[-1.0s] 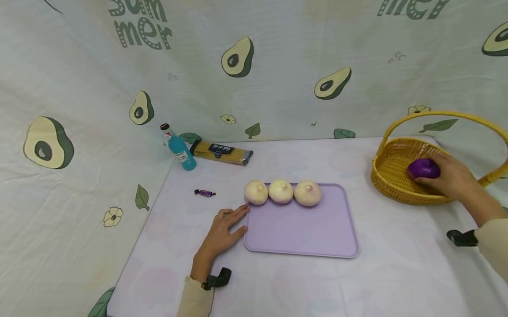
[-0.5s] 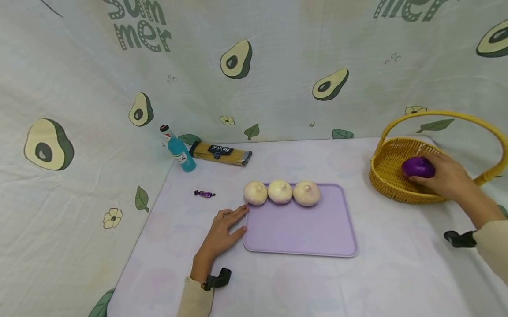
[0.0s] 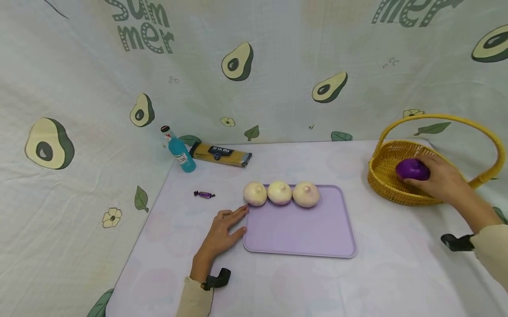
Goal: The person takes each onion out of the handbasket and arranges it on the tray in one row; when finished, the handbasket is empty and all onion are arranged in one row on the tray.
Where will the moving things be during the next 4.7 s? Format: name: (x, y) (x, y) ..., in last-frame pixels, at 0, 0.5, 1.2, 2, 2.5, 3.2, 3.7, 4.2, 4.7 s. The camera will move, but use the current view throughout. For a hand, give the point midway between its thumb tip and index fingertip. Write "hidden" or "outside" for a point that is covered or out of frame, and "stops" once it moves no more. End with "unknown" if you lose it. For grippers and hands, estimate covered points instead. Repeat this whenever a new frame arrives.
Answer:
purple onion: (413, 171) (411, 170) (405, 171) (394, 173) (385, 174) (372, 177) (364, 180) (356, 184) (347, 187)
right hand: (419, 167) (417, 167) (410, 169) (397, 173) (389, 175) (376, 179) (368, 182) (360, 186) (350, 190)

